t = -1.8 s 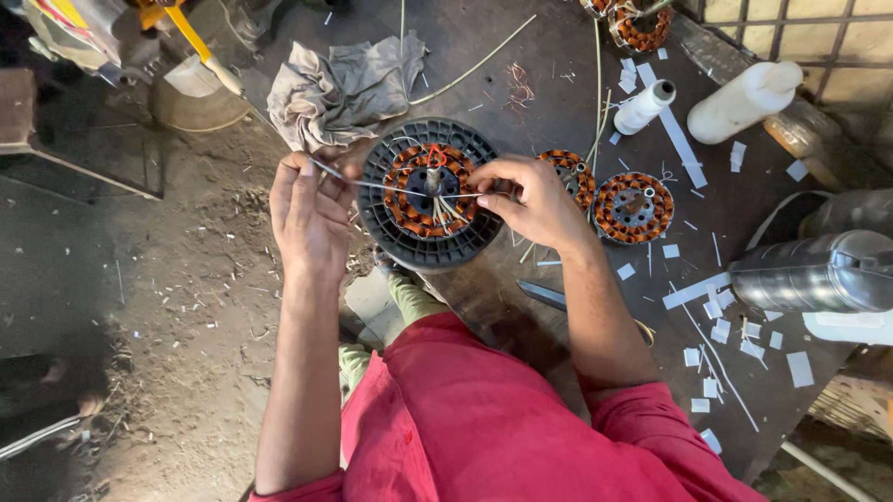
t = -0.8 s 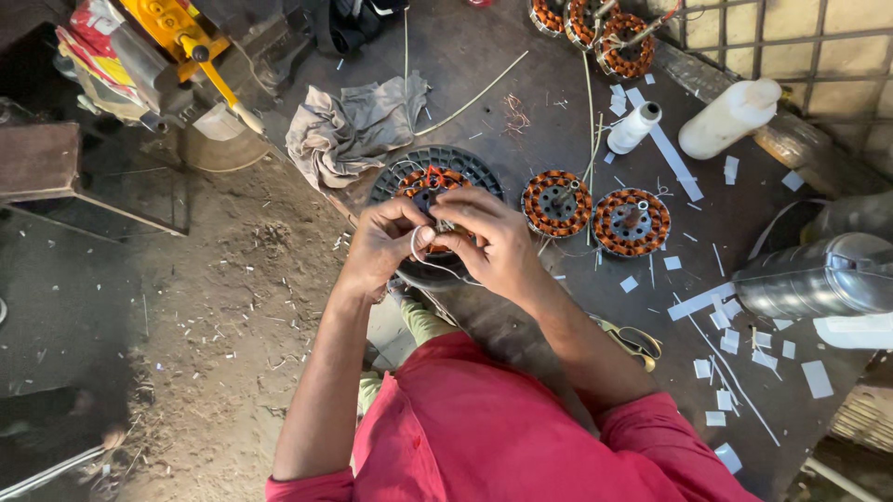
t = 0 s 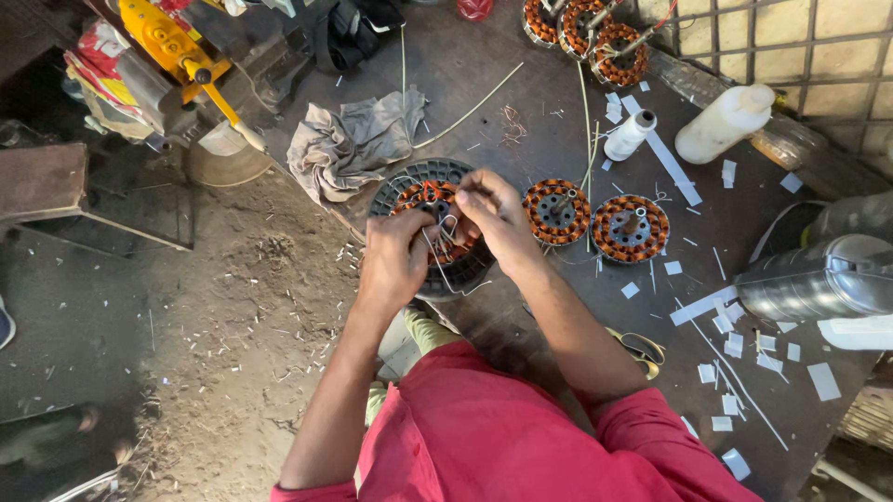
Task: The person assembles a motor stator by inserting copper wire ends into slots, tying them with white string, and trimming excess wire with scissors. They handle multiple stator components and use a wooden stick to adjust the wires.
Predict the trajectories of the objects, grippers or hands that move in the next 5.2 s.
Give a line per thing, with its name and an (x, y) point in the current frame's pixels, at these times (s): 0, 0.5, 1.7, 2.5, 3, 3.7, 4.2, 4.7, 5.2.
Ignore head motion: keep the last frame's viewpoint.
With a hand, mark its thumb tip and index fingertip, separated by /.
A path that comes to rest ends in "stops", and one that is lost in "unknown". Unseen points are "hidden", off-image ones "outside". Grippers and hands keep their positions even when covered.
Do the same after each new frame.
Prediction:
copper-wound motor stator: (434, 220) (434, 220) (434, 220) (434, 220) (434, 220) (434, 220) (434, 220) (438, 237) (441, 239)
white tying string: (441, 244) (438, 244) (443, 228) (426, 237) (442, 237) (447, 248) (451, 237) (461, 246) (466, 252)
left hand: (432, 230)/(431, 227) (440, 214)/(443, 221) (382, 284)/(378, 289) (329, 301)/(308, 253) (449, 275)/(439, 255) (441, 269)/(439, 264) (444, 269)/(421, 245) (467, 283)/(452, 253) (474, 293)/(456, 270)
right hand: (459, 194)/(457, 195) (457, 218)/(461, 212) (510, 185)/(508, 204) (488, 250)/(471, 241) (463, 266)/(454, 242) (454, 264)/(459, 257) (496, 229)/(496, 229) (478, 238)/(481, 237) (475, 236)/(480, 231)

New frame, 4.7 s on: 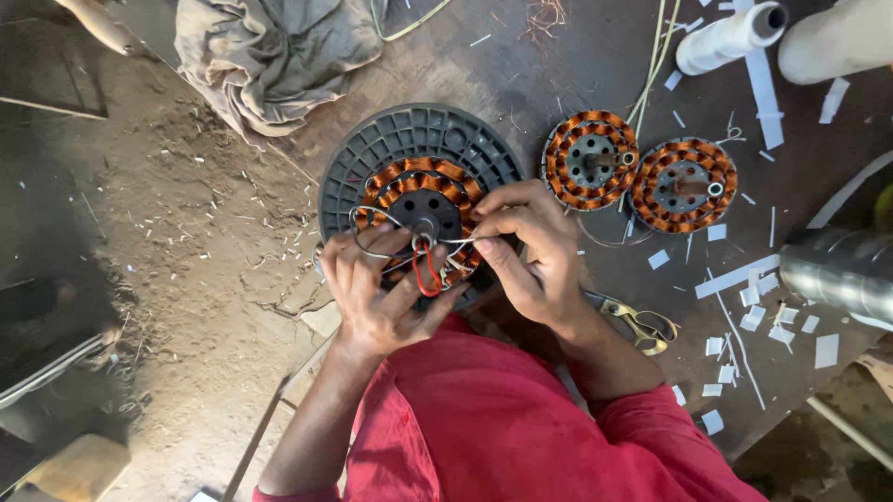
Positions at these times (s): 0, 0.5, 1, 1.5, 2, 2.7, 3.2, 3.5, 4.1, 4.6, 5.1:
copper-wound motor stator: (423, 223) (427, 222) (423, 226) (431, 193) (431, 193) (431, 193) (431, 193) (436, 201) (443, 197) (438, 197) (434, 200)
white tying string: (453, 241) (461, 250) (450, 259) (417, 231) (436, 373) (457, 301) (436, 256) (422, 240) (462, 275) (456, 246) (455, 242)
left hand: (459, 281)/(442, 252) (467, 290)/(445, 268) (464, 285)/(435, 277) (373, 288)/(368, 265) (363, 422)/(363, 412) (431, 352)/(429, 344) (385, 273)/(376, 270) (379, 277)/(367, 274) (433, 280)/(409, 237) (442, 291)/(413, 239) (441, 300)/(409, 237)
right hand: (479, 239)/(483, 234) (475, 239)/(482, 231) (457, 254)/(454, 232) (507, 202)/(505, 163) (473, 354)/(457, 351) (435, 357)/(433, 346) (444, 249)/(443, 242) (426, 247)/(417, 239) (439, 245)/(430, 214) (462, 248)/(463, 239) (460, 238)/(466, 230)

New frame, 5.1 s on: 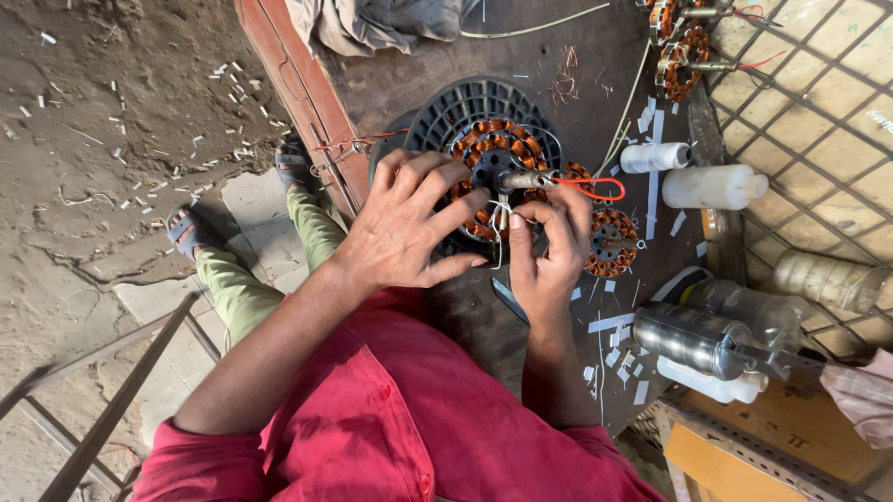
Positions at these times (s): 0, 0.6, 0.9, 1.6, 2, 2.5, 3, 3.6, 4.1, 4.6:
left hand: (482, 264)/(480, 195) (477, 270)/(482, 193) (478, 273)/(482, 182) (490, 250)/(494, 191) (473, 242)/(492, 239) (472, 258)/(441, 145) (467, 253)/(445, 149) (464, 252)/(449, 148) (466, 251)/(449, 150) (460, 251)/(450, 137)
right hand: (514, 216)/(522, 211) (512, 218)/(518, 212) (502, 215)/(512, 207) (516, 225)/(522, 219) (518, 238)/(521, 236) (537, 219)/(535, 217) (515, 221)/(515, 217) (508, 233)/(509, 234) (501, 216)/(509, 213) (478, 237)/(519, 204)

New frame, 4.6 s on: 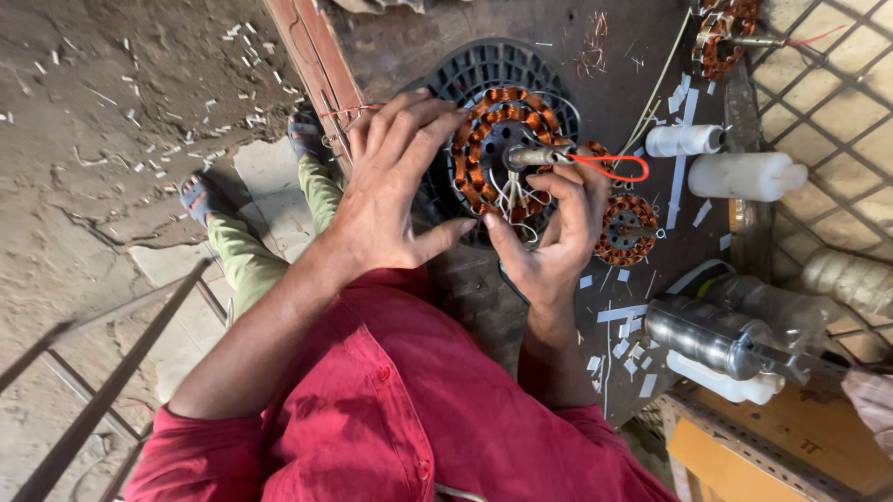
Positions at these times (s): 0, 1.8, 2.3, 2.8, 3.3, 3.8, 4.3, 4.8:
copper-wound motor stator: (507, 153) (514, 187) (530, 205) (575, 250) (533, 206) (552, 166) (563, 165) (556, 158)
white tying string: (511, 195) (538, 280) (580, 284) (547, 256) (522, 236) (514, 214) (506, 193) (540, 178)
left hand: (469, 230)/(460, 106) (514, 40)/(608, 73) (529, 76)/(598, 102) (673, 245)/(679, 166) (572, 128)/(503, 180) (595, 178)/(572, 129) (608, 171)/(572, 134) (337, 203)/(339, 187)
right hand: (489, 216)/(534, 181) (786, 297)/(784, 302) (616, 298)/(638, 303) (484, 275)/(486, 244) (547, 240)/(522, 231) (518, 192)/(504, 205) (516, 213)/(489, 205) (552, 201)/(518, 180)

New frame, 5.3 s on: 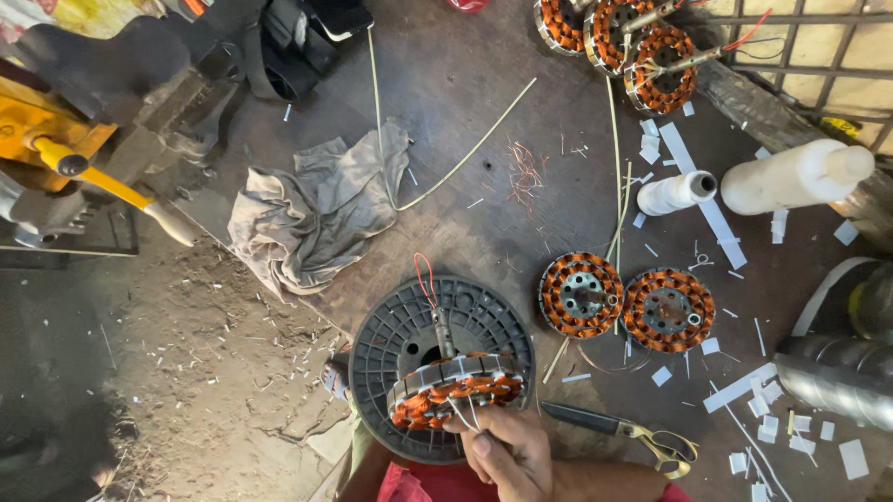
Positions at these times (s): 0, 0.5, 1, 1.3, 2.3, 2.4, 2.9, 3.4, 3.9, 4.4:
copper-wound motor stator: (455, 389) (459, 405) (422, 484) (445, 448) (446, 476) stops
white tying string: (465, 413) (463, 390) (441, 357) (441, 351) (438, 402) (437, 403) (449, 417) (446, 361) (457, 388) (463, 382)
left hand: (475, 407)/(475, 382) (406, 404)/(398, 382) (464, 371)/(432, 321) (477, 351)/(442, 300) (447, 368)/(440, 361) (448, 378)/(445, 364) (455, 400)/(462, 387) (425, 406)/(438, 387) (443, 398)/(450, 387) (457, 404)/(461, 396)
right hand: (484, 437)/(452, 422) (481, 409)/(451, 404) (449, 360)/(435, 366) (447, 363)/(426, 363) (444, 416)/(434, 405) (453, 422)/(442, 411) (468, 449)/(466, 437) (455, 346)/(447, 333) (462, 426)/(469, 421) (480, 437)/(500, 415)

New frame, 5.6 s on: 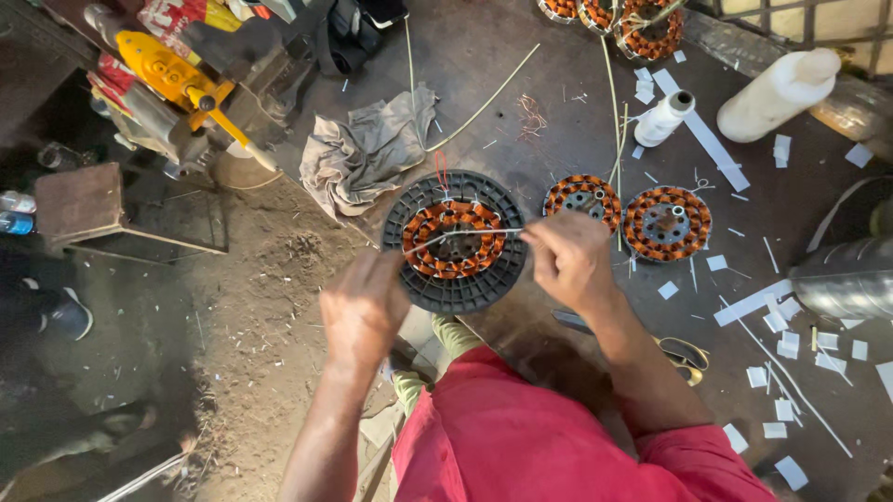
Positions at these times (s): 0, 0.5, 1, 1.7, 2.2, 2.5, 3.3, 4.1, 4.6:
copper-wound motor stator: (453, 238) (453, 238) (453, 238) (462, 218) (458, 224) (453, 229) (470, 223) (479, 221) (476, 215)
white tying string: (462, 233) (479, 253) (495, 257) (478, 258) (489, 276) (472, 241) (474, 236) (478, 267) (497, 266)
left hand: (393, 267)/(403, 254) (446, 282)/(450, 281) (450, 321)/(444, 310) (470, 242)/(475, 229) (457, 248)/(471, 238) (453, 251)/(467, 242) (472, 243)/(470, 235) stops
right hand: (523, 236)/(527, 233) (534, 239)/(526, 262) (575, 230)/(560, 255) (488, 292)/(487, 284) (492, 243)/(486, 220) (490, 232)/(482, 223) (482, 255)/(495, 219) (496, 290)/(499, 231) (523, 290)/(517, 265)

